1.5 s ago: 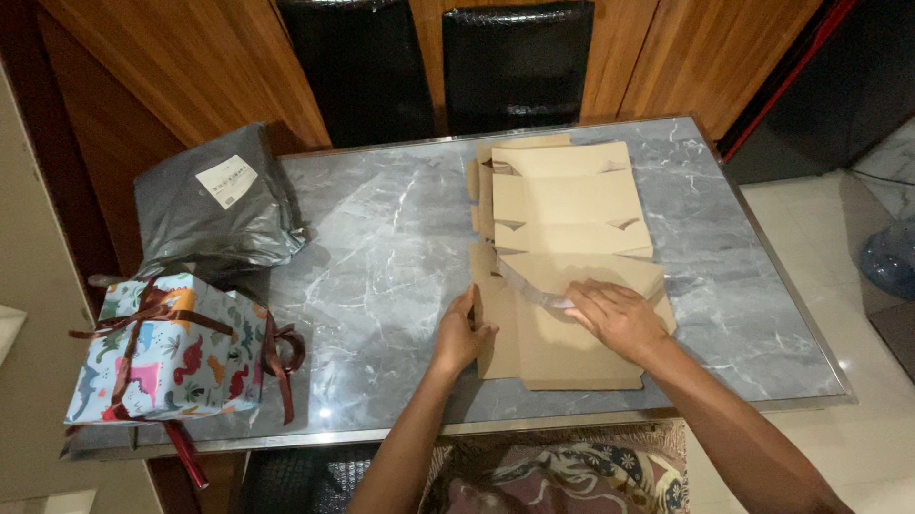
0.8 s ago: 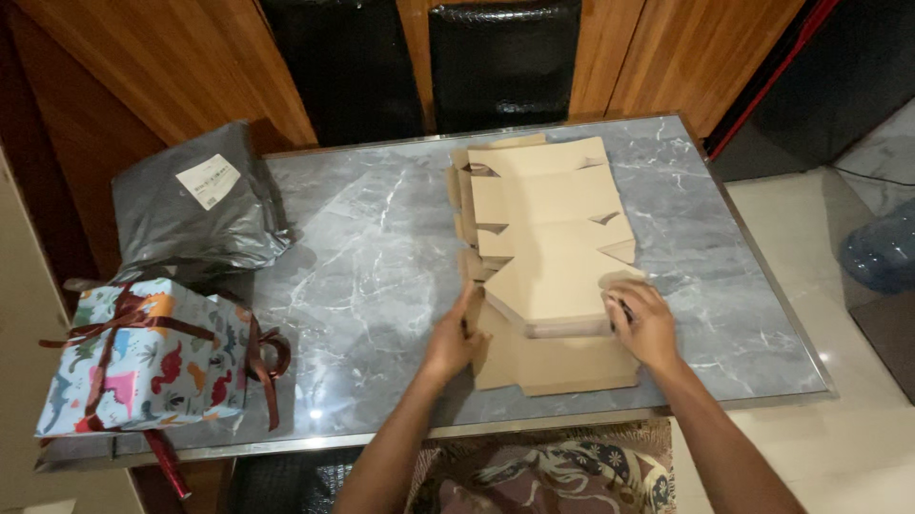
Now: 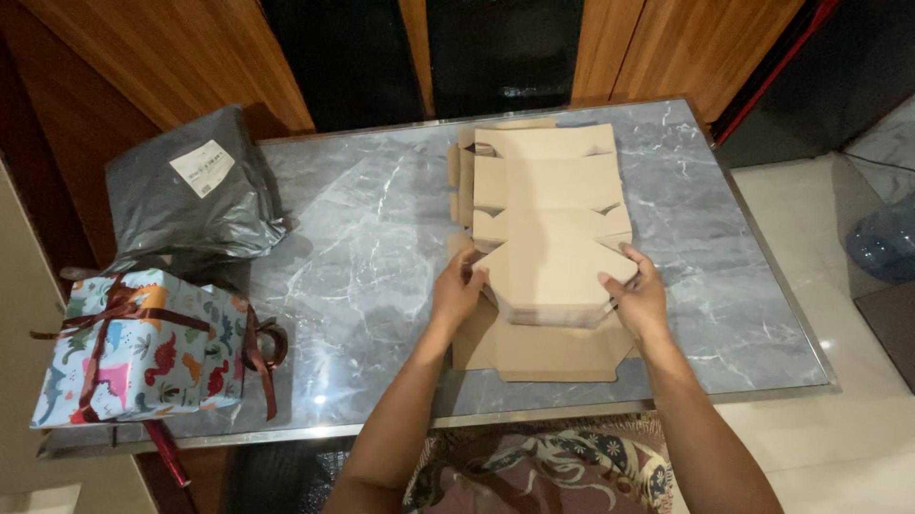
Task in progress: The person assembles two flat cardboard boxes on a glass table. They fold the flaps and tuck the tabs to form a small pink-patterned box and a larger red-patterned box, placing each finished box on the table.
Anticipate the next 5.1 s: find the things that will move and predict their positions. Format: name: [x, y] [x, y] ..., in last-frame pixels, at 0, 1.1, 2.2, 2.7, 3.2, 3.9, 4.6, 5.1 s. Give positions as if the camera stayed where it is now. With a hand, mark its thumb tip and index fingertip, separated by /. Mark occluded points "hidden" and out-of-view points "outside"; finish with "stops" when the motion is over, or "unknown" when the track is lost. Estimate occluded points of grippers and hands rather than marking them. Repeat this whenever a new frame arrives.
stack of pink floral box blanks: [550, 228] [550, 240] [539, 232] [551, 239] [549, 239] [591, 191] [579, 176] [599, 223]
stack of large brown cardboard blanks: [543, 343] [543, 343] [543, 343] [543, 343] [543, 343] [543, 343] [543, 343] [553, 288]
left hand: [484, 267]/[473, 248] [493, 310]/[495, 291] [427, 269]/[434, 266] [477, 311]/[492, 299] [481, 292]/[470, 257] [507, 307]/[497, 265] [509, 306]/[492, 263] [534, 314]/[521, 268]
right hand: [601, 276]/[623, 248] [607, 305]/[616, 280] [549, 339]/[578, 291] [572, 338]/[593, 321] [538, 351]/[532, 304] [652, 264]/[667, 245] [663, 230]/[661, 214] [662, 280]/[668, 265]

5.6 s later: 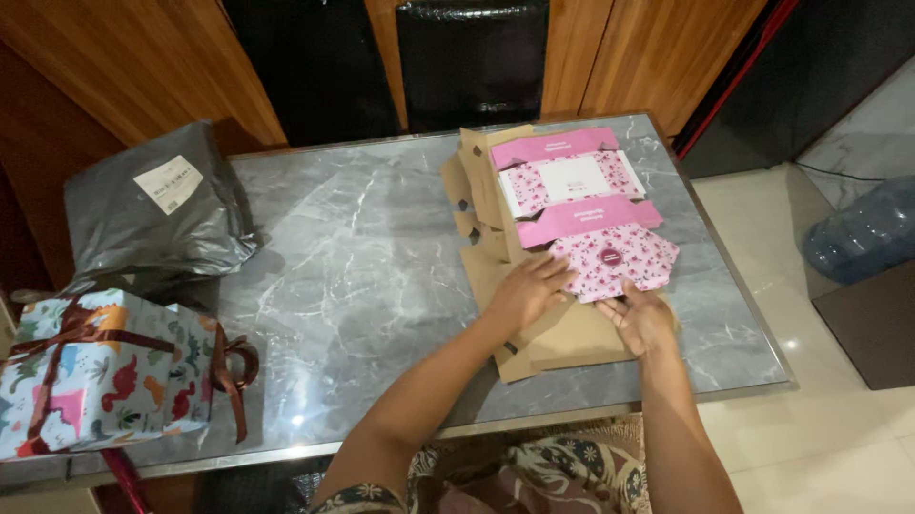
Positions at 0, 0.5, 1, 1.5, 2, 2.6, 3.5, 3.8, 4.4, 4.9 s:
pink floral folding box: hidden [585, 218] [499, 124] [365, 259] [400, 283] [448, 305] [426, 318] [432, 312] [416, 318] [421, 318]
stack of pink floral box blanks: [583, 211] [590, 216] [590, 216] [590, 216] [603, 212] [617, 201] stops
stack of large brown cardboard blanks: [536, 286] [536, 286] [536, 286] [546, 298] [572, 286] [587, 286] [589, 279] stops
left hand: [561, 298]/[576, 269] [563, 287]/[576, 272] [441, 197]/[440, 193] [364, 337]/[359, 334] [435, 365]/[439, 355] [469, 402]/[489, 420] [457, 415]/[464, 357] [441, 390]/[464, 354] [447, 336]/[444, 326] [460, 325]/[464, 309]
right hand: [628, 280]/[622, 271] [638, 314]/[638, 298] [561, 323]/[558, 300] [476, 290]/[489, 231] [507, 292]/[526, 238] [536, 284]/[543, 236] [505, 369]/[501, 353] [512, 354]/[521, 314] [518, 360]/[519, 353] [498, 334]/[498, 326]

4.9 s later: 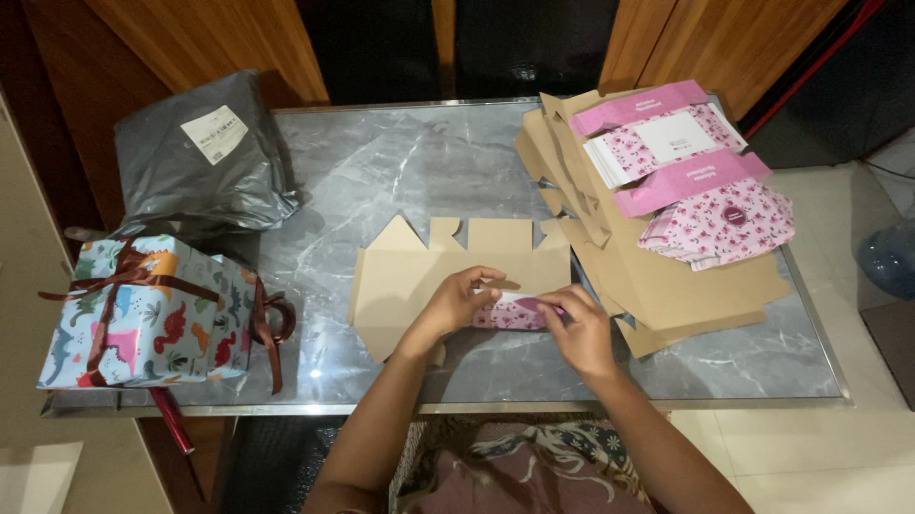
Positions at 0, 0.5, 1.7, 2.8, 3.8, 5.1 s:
pink floral folding box: [462, 283] [457, 283] [463, 306] [486, 273] [484, 254] [477, 233]
left hand: [500, 294]/[504, 278] [500, 292]/[504, 272] [492, 360]/[498, 355] [489, 260]/[510, 287] [515, 266]/[529, 271] [467, 295]/[468, 298]
right hand: [539, 306]/[540, 297] [528, 308]/[530, 296] [557, 280]/[575, 246] [583, 303]/[578, 284] [556, 304]/[549, 287] [538, 300]/[543, 266]

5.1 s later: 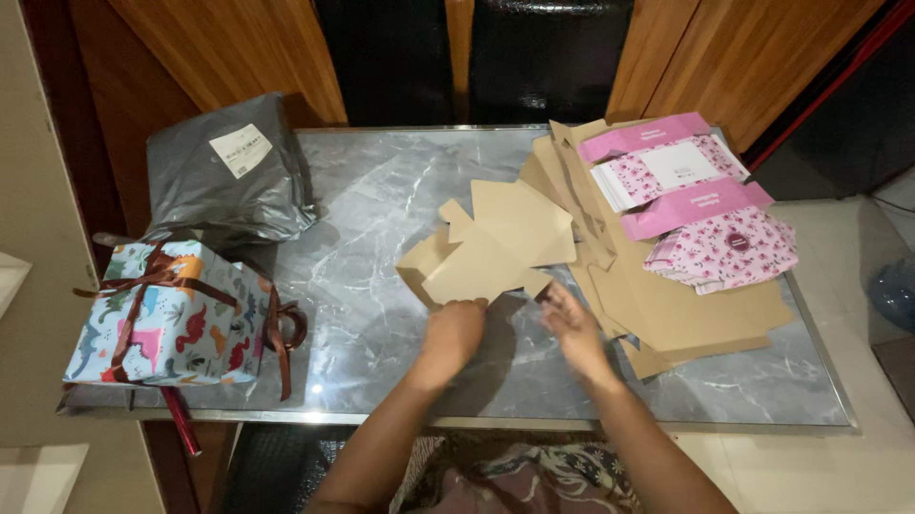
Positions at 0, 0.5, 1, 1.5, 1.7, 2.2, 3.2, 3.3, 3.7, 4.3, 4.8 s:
pink floral folding box: [489, 246] [484, 250] [481, 256] [481, 247] [487, 247] [480, 243] [467, 263] [481, 275] [518, 318] [511, 298] [518, 285]
left hand: [478, 305]/[478, 308] [457, 307]/[454, 307] [456, 315]/[454, 294] [470, 306]/[467, 298] [475, 304]/[472, 296] [478, 304]/[473, 295] [456, 319]/[468, 309] [461, 320]/[470, 312] [478, 316]/[491, 311] [491, 316]/[502, 289] [499, 267]/[513, 273]
right hand: [547, 313]/[552, 280] [548, 300]/[544, 274] [517, 294]/[517, 285] [491, 301]/[488, 292] [490, 306]/[486, 295] [498, 295]/[487, 274] [571, 278]/[566, 278] [581, 259]/[567, 250] [592, 273]/[562, 252] [554, 296]/[558, 262] [546, 298]/[539, 269]

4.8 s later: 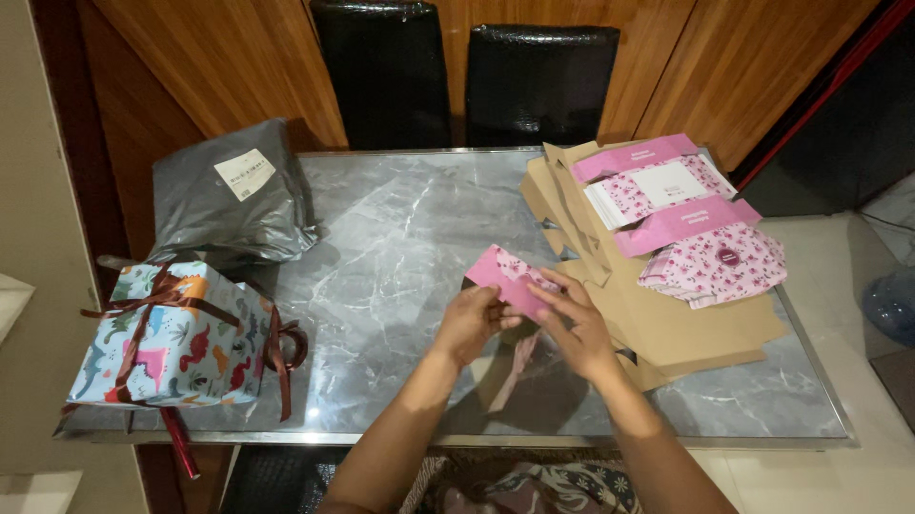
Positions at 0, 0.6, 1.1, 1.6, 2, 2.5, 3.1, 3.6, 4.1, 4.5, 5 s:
pink floral folding box: [512, 303] [515, 297] [518, 293] [517, 290] [517, 291] [534, 306] [502, 308] [509, 305] [501, 306] stops
left hand: [493, 286]/[507, 291] [515, 290]/[532, 300] [514, 287]/[530, 300] [526, 298]/[548, 305] [524, 299]/[546, 306] [494, 308]/[505, 273] [470, 335]/[461, 302] [456, 320]/[428, 284] [463, 318]/[431, 277] [455, 308]/[443, 288] [454, 307]/[460, 300]
right hand: [540, 316]/[532, 287] [548, 313]/[537, 273] [555, 311]/[539, 279] [548, 306]/[542, 273] [540, 312]/[540, 265] [576, 281]/[585, 247] [570, 316]/[555, 302] [587, 312]/[580, 291] [543, 326]/[561, 286] [536, 330]/[555, 290] [530, 331]/[547, 289]

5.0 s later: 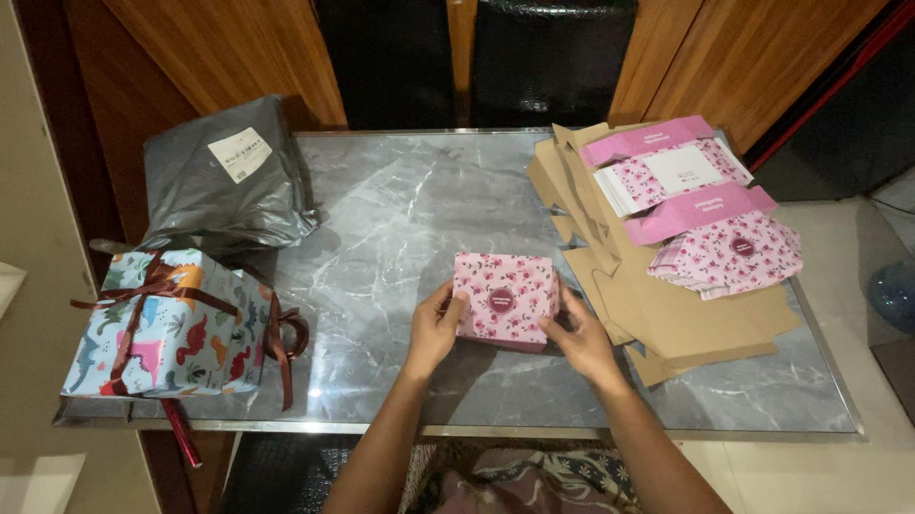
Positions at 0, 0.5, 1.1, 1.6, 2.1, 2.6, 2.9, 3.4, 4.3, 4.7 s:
pink floral folding box: [503, 298] [504, 301] [512, 294] [506, 296] [513, 281] [517, 281] [515, 280] [513, 281] [514, 282] [515, 294]
left hand: [462, 296]/[467, 289] [463, 296]/[465, 297] [479, 327]/[462, 280] [470, 329]/[455, 271] [472, 287]/[463, 242] [486, 287]/[470, 246] [490, 291]/[470, 245] [496, 295]/[470, 245] [498, 300]/[473, 254] [492, 304]/[473, 260]
right hand: [539, 321]/[556, 279] [540, 321]/[555, 285] [549, 334]/[568, 300] [538, 344]/[575, 308] [550, 310]/[559, 278] [551, 306]/[559, 269] [550, 303]/[556, 269] [552, 304]/[553, 271] [551, 297]/[557, 267] [545, 311]/[552, 273]

